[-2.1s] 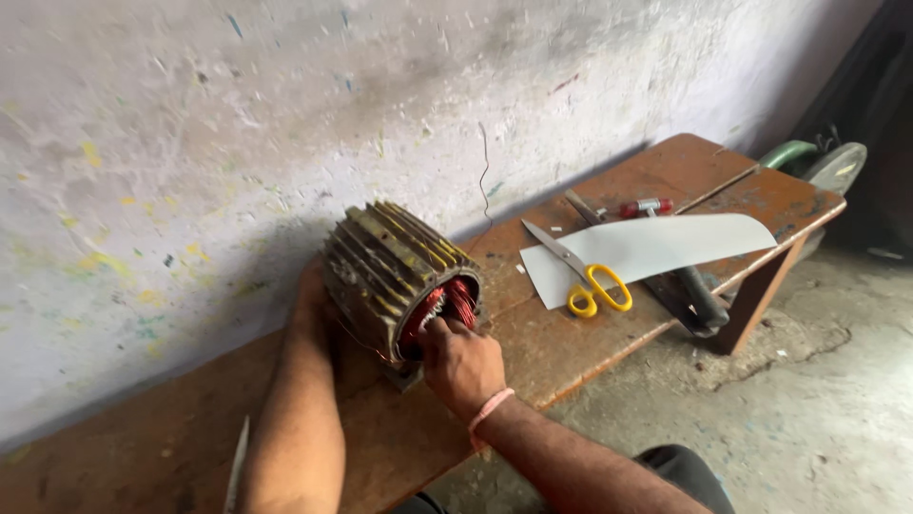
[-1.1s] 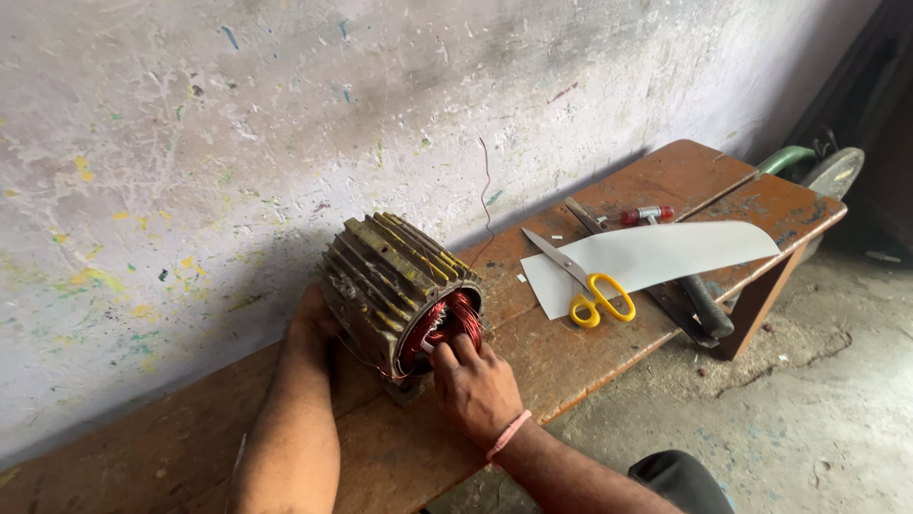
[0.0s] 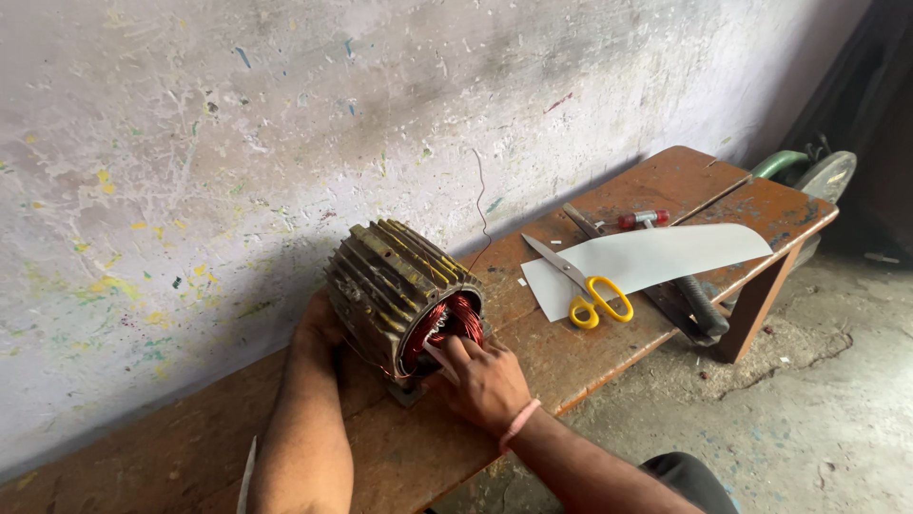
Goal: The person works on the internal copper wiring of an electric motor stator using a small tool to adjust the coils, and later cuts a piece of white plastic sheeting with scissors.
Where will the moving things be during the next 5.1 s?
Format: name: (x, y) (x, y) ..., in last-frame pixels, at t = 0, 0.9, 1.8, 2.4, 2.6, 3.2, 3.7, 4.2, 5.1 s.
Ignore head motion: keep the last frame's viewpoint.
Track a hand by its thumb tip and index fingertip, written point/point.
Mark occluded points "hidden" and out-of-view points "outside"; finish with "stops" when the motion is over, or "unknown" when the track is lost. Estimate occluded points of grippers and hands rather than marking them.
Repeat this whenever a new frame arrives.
left hand: (345, 274)/(365, 275) (277, 320)/(284, 326) (444, 398)/(419, 329) (295, 303)/(301, 305) (326, 282)/(334, 290) (361, 265)/(366, 275) (420, 422)/(415, 407) (445, 405)/(424, 343) (351, 269)/(364, 278)
right hand: (425, 383)/(447, 352) (438, 386)/(439, 358) (482, 391)/(450, 359) (440, 384)/(449, 365) (441, 375)/(445, 361) (434, 362)/(436, 349) (457, 384)/(446, 356) (482, 405)/(447, 367) (451, 376)/(443, 360)

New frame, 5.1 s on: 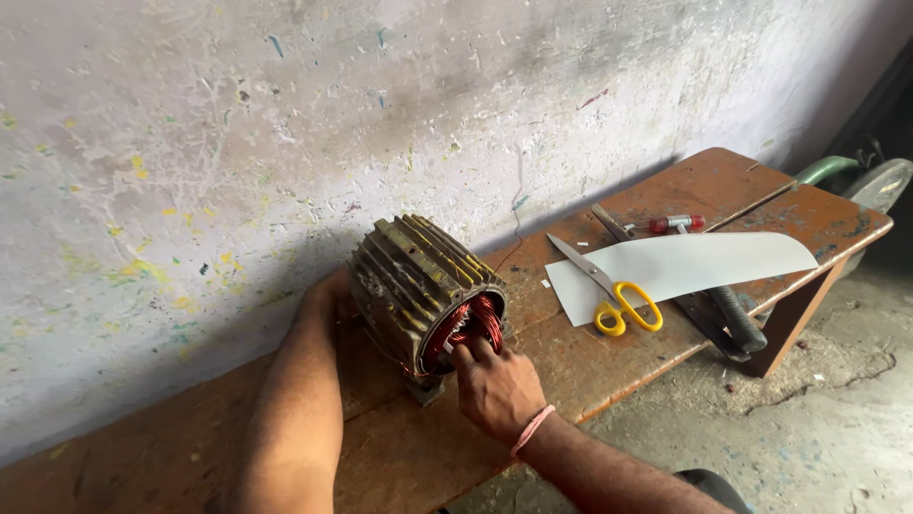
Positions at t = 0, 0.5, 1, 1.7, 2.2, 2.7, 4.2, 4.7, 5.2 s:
finned motor stator with copper windings: (427, 297) (428, 301) (443, 310) (428, 294) (423, 293) (429, 298) (427, 307) stops
left hand: (372, 258)/(385, 268) (345, 264)/(349, 280) (338, 333)/(339, 328) (369, 253)/(383, 258) (362, 252)/(381, 254) (370, 263)/(394, 268) (459, 397)/(445, 347) (462, 373)/(450, 342) (356, 340)/(354, 328)
right hand: (468, 372)/(460, 355) (458, 381)/(461, 359) (501, 407)/(471, 357) (457, 360)/(462, 347) (447, 376)/(457, 353) (445, 376)/(460, 350) (478, 400)/(472, 372) (484, 374)/(480, 372) (480, 405)/(479, 378)

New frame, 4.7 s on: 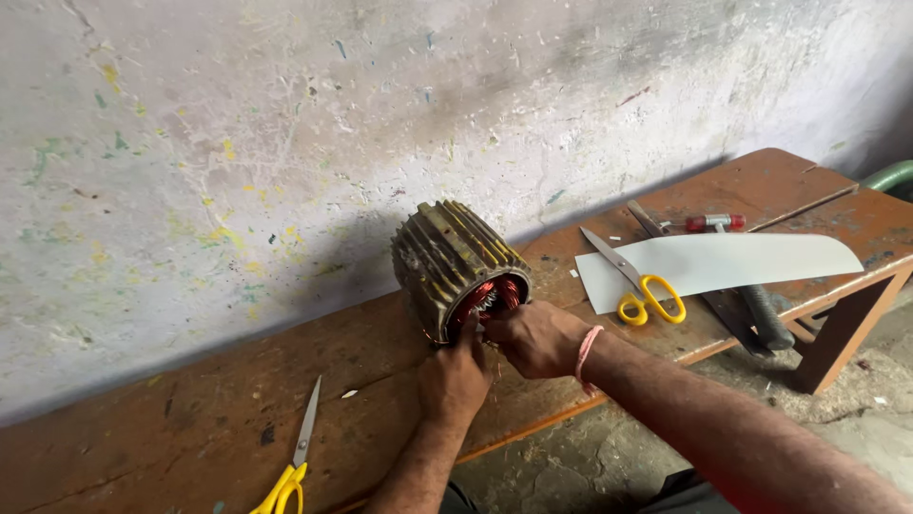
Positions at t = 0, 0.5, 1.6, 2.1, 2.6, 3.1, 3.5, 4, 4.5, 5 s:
left hand: (481, 340)/(473, 312) (391, 296)/(390, 288) (409, 251)/(424, 252) (391, 244)/(404, 243) (404, 274)/(411, 283) (413, 270)/(413, 284) (410, 276)/(409, 286) (414, 257)/(418, 272) (395, 245)/(414, 245) (394, 246)/(411, 246)
right hand: (500, 341)/(497, 340) (493, 364)/(495, 341) (491, 322)/(500, 323) (479, 337)/(488, 314) (478, 341)/(481, 311) (482, 339)/(485, 315) (482, 338)/(484, 312) (486, 341)/(486, 313) (485, 358)/(489, 314) (512, 349)/(499, 319)

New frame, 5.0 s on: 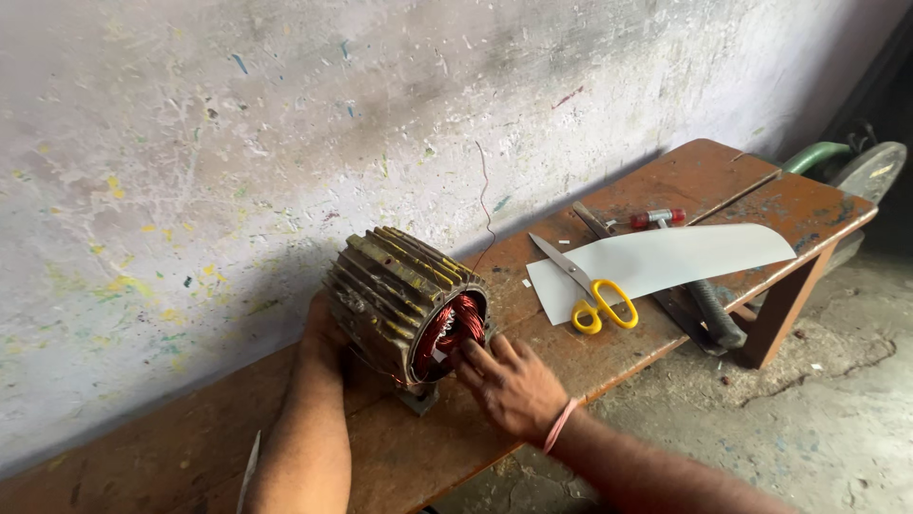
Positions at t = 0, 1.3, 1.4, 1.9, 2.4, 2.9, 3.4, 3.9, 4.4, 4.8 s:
left hand: (341, 275)/(359, 273) (359, 308)/(360, 318) (356, 312)/(356, 321) (360, 309)/(361, 311) (361, 308)/(361, 314) (372, 300)/(370, 314) (306, 284)/(307, 293) (466, 430)/(428, 354) (458, 408)/(444, 405) (353, 415)/(352, 402)
right hand: (476, 383)/(459, 351) (448, 380)/(444, 349) (453, 381)/(441, 346) (448, 371)/(441, 347) (450, 369)/(441, 347) (453, 369)/(447, 349) (452, 379)/(442, 355) (466, 404)/(455, 368) (478, 373)/(458, 364) (450, 404)/(447, 367)

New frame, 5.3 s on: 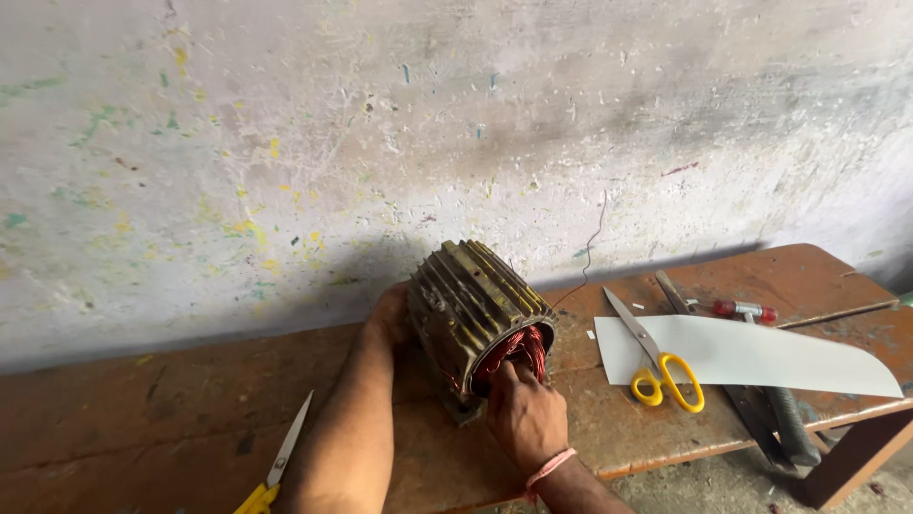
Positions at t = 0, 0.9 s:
right hand: (495, 381)/(501, 382) (475, 409)/(487, 394)

